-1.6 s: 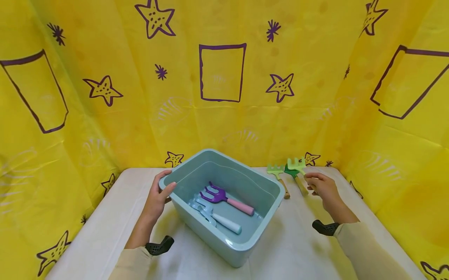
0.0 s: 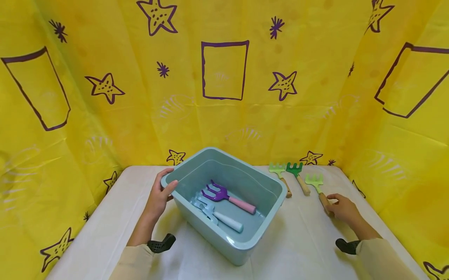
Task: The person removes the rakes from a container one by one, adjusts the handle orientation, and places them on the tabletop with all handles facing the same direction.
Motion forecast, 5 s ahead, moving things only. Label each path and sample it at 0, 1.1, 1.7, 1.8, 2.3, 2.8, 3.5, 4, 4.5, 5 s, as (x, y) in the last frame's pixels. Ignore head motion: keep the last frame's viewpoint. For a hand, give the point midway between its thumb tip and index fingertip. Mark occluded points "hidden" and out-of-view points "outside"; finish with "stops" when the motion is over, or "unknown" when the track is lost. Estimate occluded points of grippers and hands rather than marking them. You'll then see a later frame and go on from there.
light green rake with wooden handle: (321, 194) (319, 184) stops
right hand: (327, 204) (327, 196) (330, 195) (330, 195) (331, 180) (316, 158) (284, 143) (259, 137) (238, 140) (217, 154)

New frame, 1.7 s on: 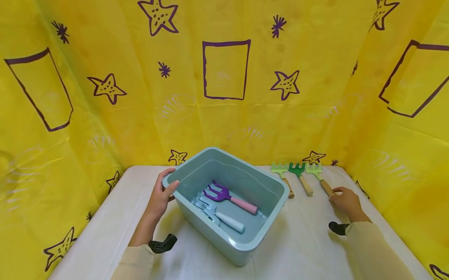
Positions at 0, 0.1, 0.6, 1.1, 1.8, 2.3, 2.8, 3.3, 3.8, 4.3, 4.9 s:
right hand: (333, 196) (333, 196) (334, 181) (319, 158) (286, 143) (261, 137) (239, 140) (219, 155) (210, 171) (215, 191) (220, 204)

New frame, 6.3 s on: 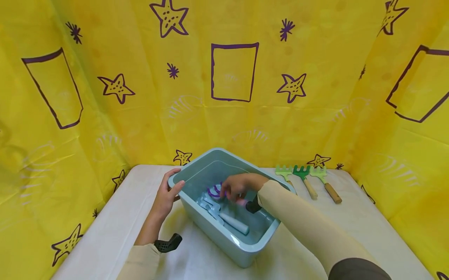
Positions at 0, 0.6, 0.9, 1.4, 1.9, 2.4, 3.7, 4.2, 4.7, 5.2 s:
purple rake with pink handle: (231, 197) (227, 191) (228, 188) (224, 178) (241, 162) (266, 155) (312, 187) (326, 193) (341, 195) (355, 198)
right hand: (225, 201) (225, 194) (227, 192) (222, 181) (241, 166) (267, 160) (313, 192) (328, 201) (344, 202) (359, 204)

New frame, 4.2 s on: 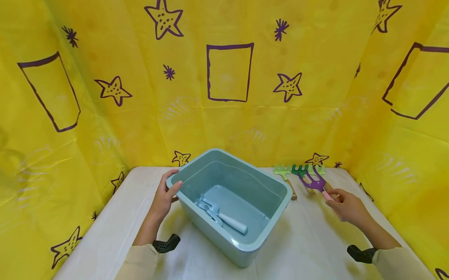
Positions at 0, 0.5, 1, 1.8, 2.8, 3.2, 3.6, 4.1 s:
purple rake with pink handle: (323, 192) (340, 194) (354, 197) (360, 208) (354, 199) (353, 194) (351, 192) (343, 189)
right hand: (325, 199) (342, 200) (357, 202) (366, 217) (371, 222) (371, 216) (370, 214) (369, 203)

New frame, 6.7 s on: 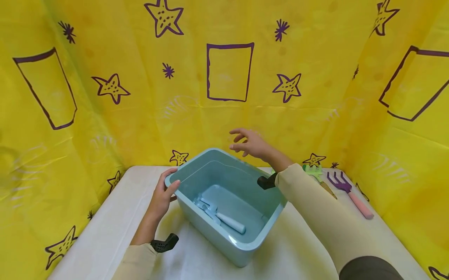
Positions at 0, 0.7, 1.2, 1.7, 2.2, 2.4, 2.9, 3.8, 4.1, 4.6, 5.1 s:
light blue rake: (218, 215) (218, 215) (218, 215) (218, 215) (219, 217) (220, 217) (227, 211) (226, 197) (226, 194) (224, 188) (223, 180)
right hand: (227, 141) (208, 164) (207, 193) (210, 208) (212, 218) (212, 219) (214, 218) (218, 198) (223, 195) (224, 190) (222, 183)

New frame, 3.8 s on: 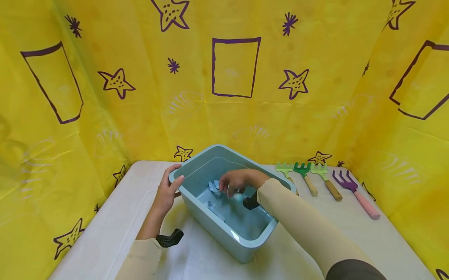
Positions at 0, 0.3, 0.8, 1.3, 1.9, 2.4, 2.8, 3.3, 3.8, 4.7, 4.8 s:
light blue rake: (230, 194) (230, 191) (228, 185) (227, 177) (238, 162) (260, 154) (279, 160) (293, 172) (301, 198) (309, 223) (309, 224)
right hand: (222, 195) (227, 192) (228, 188) (227, 180) (240, 166) (262, 161) (280, 165) (294, 178) (301, 203) (312, 232) (313, 234)

